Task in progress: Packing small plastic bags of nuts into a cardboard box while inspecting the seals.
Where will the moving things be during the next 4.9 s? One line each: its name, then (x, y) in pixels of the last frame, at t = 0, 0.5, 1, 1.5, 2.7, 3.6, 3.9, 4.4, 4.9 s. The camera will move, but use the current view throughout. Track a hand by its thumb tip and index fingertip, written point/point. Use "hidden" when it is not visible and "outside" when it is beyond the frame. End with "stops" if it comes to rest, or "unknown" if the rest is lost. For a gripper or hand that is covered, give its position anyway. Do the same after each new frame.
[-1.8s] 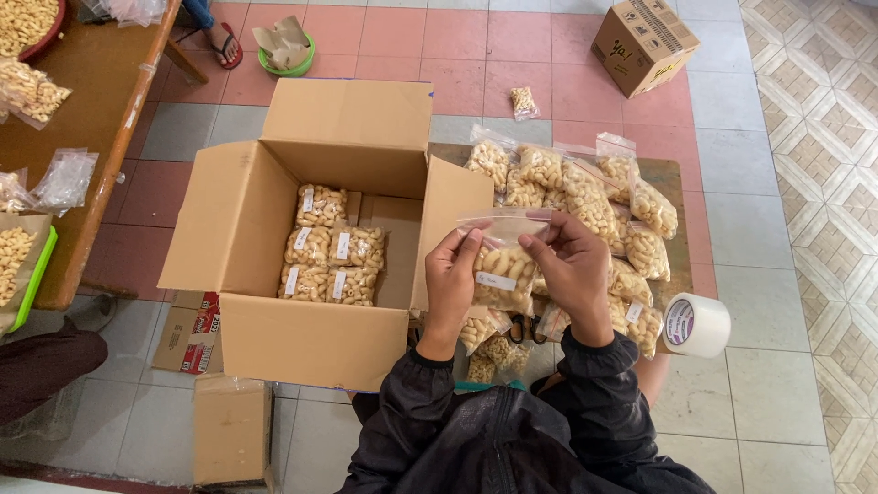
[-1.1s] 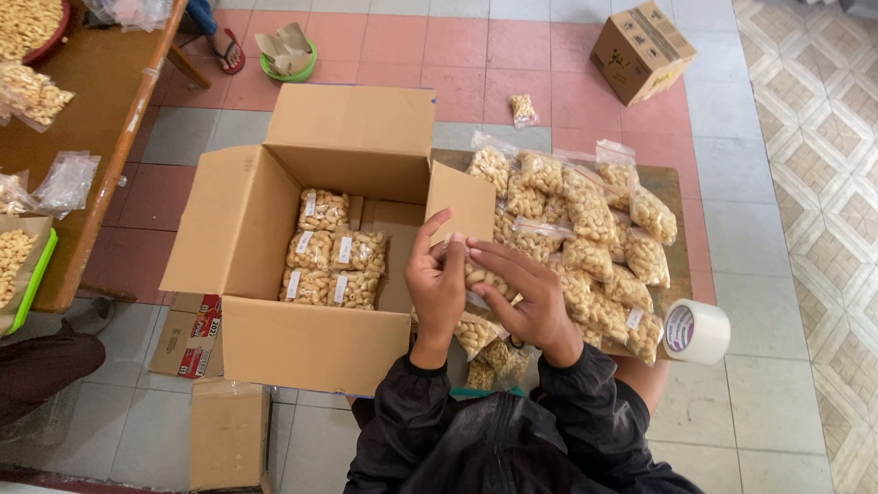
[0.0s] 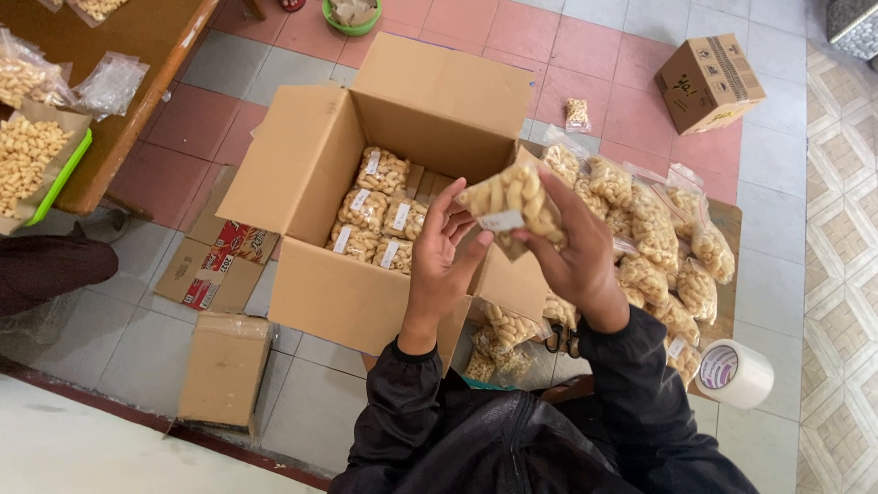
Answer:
small labeled zip bag of nuts: (510, 206) (422, 163) (413, 168) (419, 181) (421, 183) (418, 181) (418, 180) (429, 185) (429, 185)
left hand: (491, 236)/(459, 179) (400, 216)/(355, 169) (380, 214)/(354, 187) (396, 239)/(389, 218) (397, 231)/(383, 213) (395, 231)/(382, 211) (395, 234)/(381, 212) (402, 223)/(390, 198) (538, 244)/(545, 220)
right hand: (514, 234)/(543, 182) (421, 174)/(407, 130) (430, 171)/(416, 143) (416, 181)/(415, 160) (441, 194)/(414, 164) (434, 196)/(405, 169) (418, 174)/(407, 161) (450, 246)/(445, 240) (556, 271)/(558, 261)

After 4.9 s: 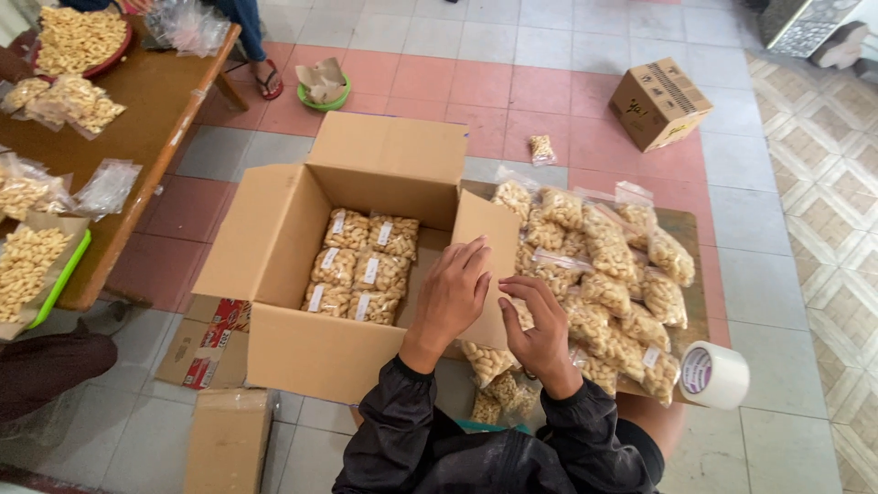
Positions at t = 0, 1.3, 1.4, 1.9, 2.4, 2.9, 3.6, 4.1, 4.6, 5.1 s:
small labeled zip bag of nuts: (669, 255) (669, 255) (662, 245) (670, 247) (677, 241) (561, 280) (559, 286) (530, 314) (518, 305) (502, 256)
left hand: (488, 276)/(490, 254) (498, 285)/(494, 263) (497, 285)/(495, 266) (495, 283)/(493, 264) (500, 284)/(496, 265) (531, 270)/(528, 251) (540, 272)/(540, 279) (509, 265)/(509, 251) (492, 260)/(459, 242) (489, 279)/(466, 239)
right hand: (500, 299)/(499, 289) (652, 284)/(656, 264) (651, 281)/(649, 254) (666, 281)/(661, 238) (695, 240)/(702, 225) (590, 268)/(599, 252) (574, 290)/(588, 278) (512, 343)/(531, 278) (493, 324)/(535, 276) (499, 276)/(533, 227)

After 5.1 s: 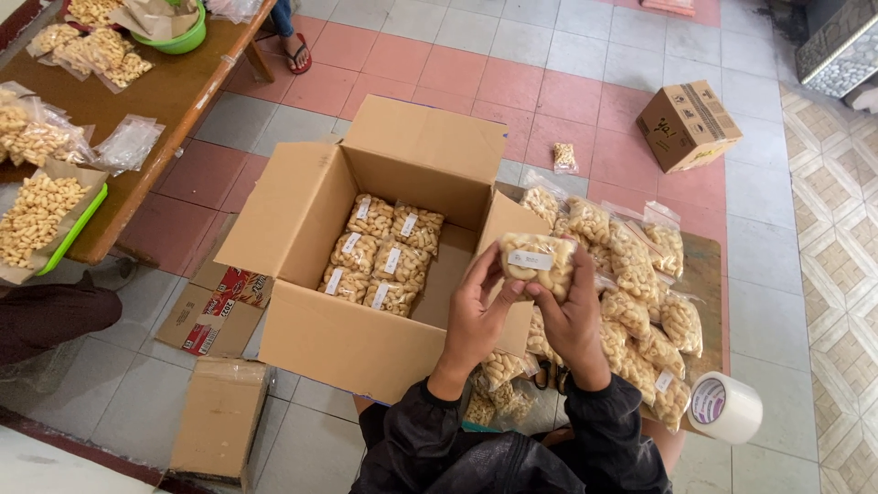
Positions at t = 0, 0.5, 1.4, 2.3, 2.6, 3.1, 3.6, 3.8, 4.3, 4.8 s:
small labeled zip bag of nuts: (536, 263) (426, 242) (412, 242) (434, 300) (423, 301) stops
left hand: (523, 285)/(502, 242) (421, 267)/(402, 242) (379, 262)/(353, 236) (381, 259)/(358, 242) (381, 258)/(359, 242) (382, 260)/(359, 244) (383, 266)/(360, 248) (383, 268)/(362, 251) (507, 273)/(497, 242) (516, 290)/(508, 255)
right hand: (530, 283)/(570, 238) (423, 264)/(461, 209) (422, 249)/(423, 218) (428, 302)/(446, 290) (439, 301)/(443, 296) (433, 279)/(448, 276) (447, 294)/(441, 281) (530, 305)/(529, 294) (683, 331)/(684, 323) (689, 294)/(699, 284)

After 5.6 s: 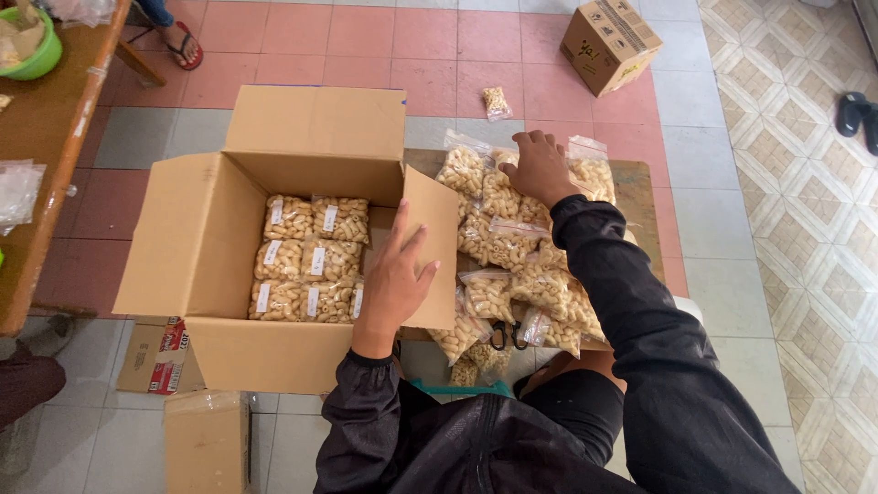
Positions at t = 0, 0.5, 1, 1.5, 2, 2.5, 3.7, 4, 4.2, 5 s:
small labeled zip bag of nuts: (510, 162) (508, 172) (507, 181) (485, 198) (409, 259) (417, 265) (425, 274) (426, 261) (418, 262) (424, 242)
left hand: (437, 264)/(426, 231) (435, 266)/(425, 233) (435, 268)/(426, 234) (436, 250)/(409, 220) (365, 232)/(391, 234) (401, 254)/(396, 237) (403, 251)/(404, 255) (434, 278)/(421, 243) (420, 262)/(418, 240) (367, 239)/(395, 227)
right hand: (503, 167)/(515, 138) (502, 178)/(508, 162) (504, 180)/(504, 170) (496, 200)/(499, 186) (415, 294)/(431, 259) (441, 238)/(447, 235) (431, 241)/(430, 234) (440, 228)/(441, 224) (432, 250)/(433, 244) (429, 275)/(440, 223)

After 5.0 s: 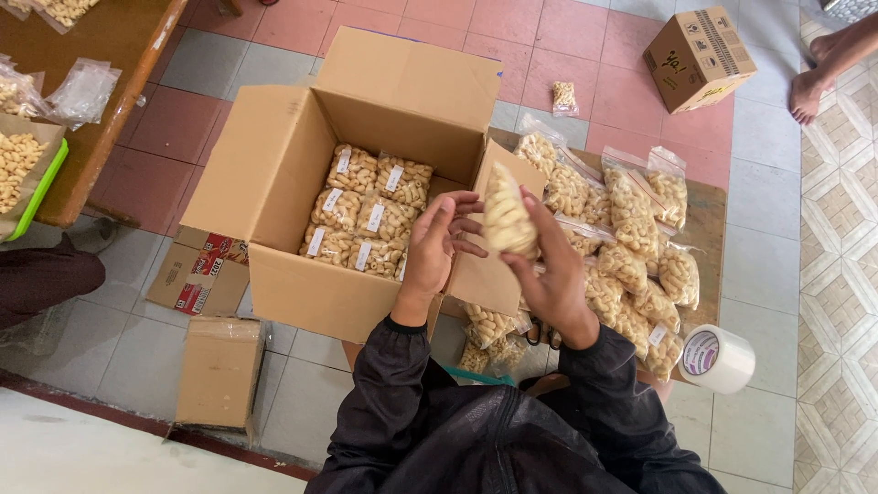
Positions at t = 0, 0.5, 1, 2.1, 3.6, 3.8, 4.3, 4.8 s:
small labeled zip bag of nuts: (508, 215) (489, 198) (432, 203) (438, 201) (440, 232) (441, 237) (434, 234) (426, 227)
left hand: (447, 200)/(474, 196) (470, 212)/(464, 175) (421, 222)/(410, 180) (378, 230)/(347, 207) (379, 227)/(351, 208) (377, 226)/(350, 208) (382, 236)/(357, 219) (383, 237)/(360, 219)
right hand: (503, 250)/(528, 200) (514, 224)/(511, 191) (420, 226)/(416, 163) (425, 200)/(417, 177) (417, 239)/(418, 209) (416, 239)/(434, 223) (405, 209)/(410, 201) (403, 199)/(405, 196)

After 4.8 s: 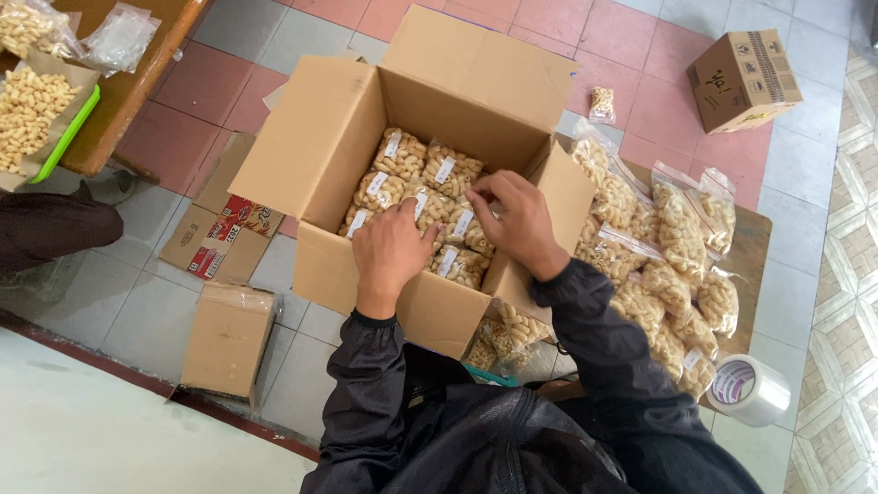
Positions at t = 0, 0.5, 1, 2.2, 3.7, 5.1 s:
small zip bag of nuts: (665, 288) (665, 288) (665, 288) (665, 288) (640, 251) (614, 270)
left hand: (437, 229)/(414, 208) (442, 227)/(421, 203) (540, 242)/(523, 219) (521, 237)/(514, 229) (523, 238)/(514, 221) (602, 234)/(613, 238)
right hand: (467, 193)/(470, 191) (510, 286)/(510, 244) (509, 316)/(529, 267) (695, 247)/(713, 242) (675, 238)/(670, 236) (666, 247)/(658, 246)

